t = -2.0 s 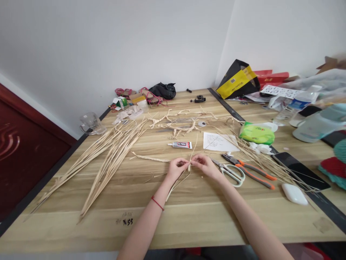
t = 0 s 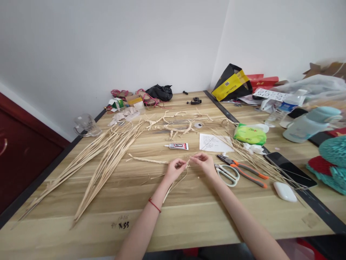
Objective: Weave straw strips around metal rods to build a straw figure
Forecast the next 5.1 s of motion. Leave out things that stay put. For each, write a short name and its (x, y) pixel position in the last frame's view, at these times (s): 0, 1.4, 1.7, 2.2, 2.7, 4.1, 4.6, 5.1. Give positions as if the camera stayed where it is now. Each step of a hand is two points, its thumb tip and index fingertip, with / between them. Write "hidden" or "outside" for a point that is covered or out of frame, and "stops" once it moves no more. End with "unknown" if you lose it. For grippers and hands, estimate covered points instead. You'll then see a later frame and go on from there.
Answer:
right hand: (190, 159)/(194, 160) (194, 160)/(197, 159) (193, 160)/(195, 157) (193, 159)/(196, 158) (193, 156)/(192, 156) (201, 155)/(202, 147) (203, 154)/(200, 148) (201, 156)/(198, 148)

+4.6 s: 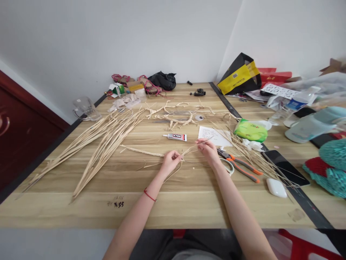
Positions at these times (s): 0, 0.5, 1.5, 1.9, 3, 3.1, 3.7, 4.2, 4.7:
right hand: (200, 146)/(198, 140) (197, 147)/(195, 140) (198, 145)/(196, 144) (190, 161)/(189, 161) (200, 145)/(197, 143) (200, 145)/(197, 144) (192, 156)/(188, 158) (193, 151)/(194, 152) (188, 149)/(186, 147)

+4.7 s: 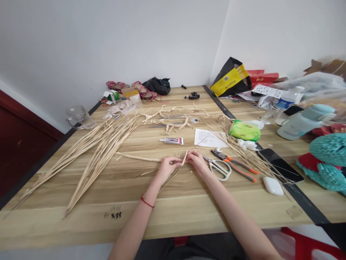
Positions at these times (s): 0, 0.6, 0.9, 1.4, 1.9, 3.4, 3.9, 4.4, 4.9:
black smartphone: (278, 165) (278, 165) (278, 165) (278, 165) (278, 165) hidden hidden (243, 139) (245, 141)
right hand: (185, 152)/(183, 150) (223, 151)/(226, 146) (249, 149)/(257, 146) (182, 162)/(184, 165) (180, 160)/(183, 163) unknown

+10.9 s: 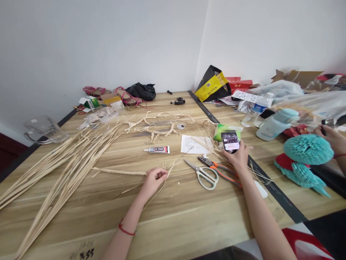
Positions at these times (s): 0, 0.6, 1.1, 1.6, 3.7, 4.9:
right hand: (224, 151)/(239, 141) (223, 151)/(237, 143) (223, 151)/(236, 144) (223, 152)/(237, 143) (225, 151)/(233, 146) (223, 152)/(234, 146)

